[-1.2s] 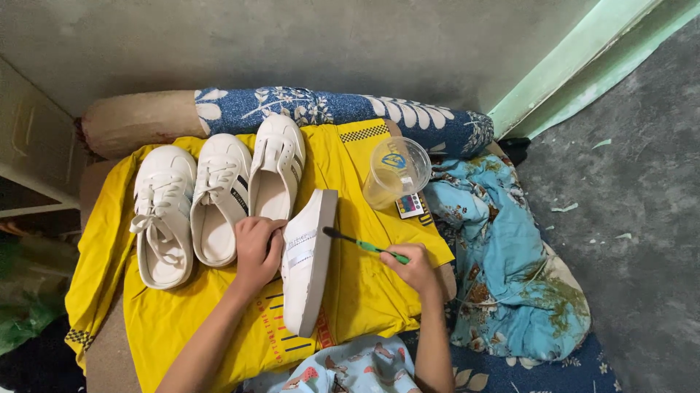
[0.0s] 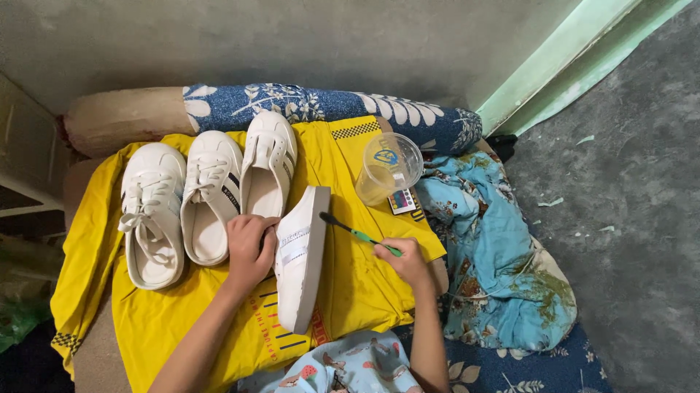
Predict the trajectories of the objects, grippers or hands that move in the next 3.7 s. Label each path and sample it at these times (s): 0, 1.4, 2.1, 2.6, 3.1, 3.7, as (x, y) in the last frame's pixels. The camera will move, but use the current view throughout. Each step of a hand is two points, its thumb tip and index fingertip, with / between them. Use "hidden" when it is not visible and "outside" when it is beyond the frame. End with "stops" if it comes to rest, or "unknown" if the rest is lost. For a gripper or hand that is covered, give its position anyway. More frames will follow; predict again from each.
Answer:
white sneaker with silver stripes: (301, 259) (307, 261) (318, 262) (315, 263) stops
green and black toothbrush: (361, 235) (367, 224) (402, 217) (447, 203) (401, 177) (391, 187)
left hand: (270, 228)/(279, 220) (268, 263)/(276, 232) (281, 262)/(291, 243) (280, 260)/(287, 240) (278, 262)/(286, 241) (278, 267)/(287, 244)
right hand: (371, 245)/(380, 259) (380, 235)/(379, 248) (427, 251)/(429, 236) (469, 225)/(472, 212) (400, 166)/(411, 179) (389, 170)/(399, 172)

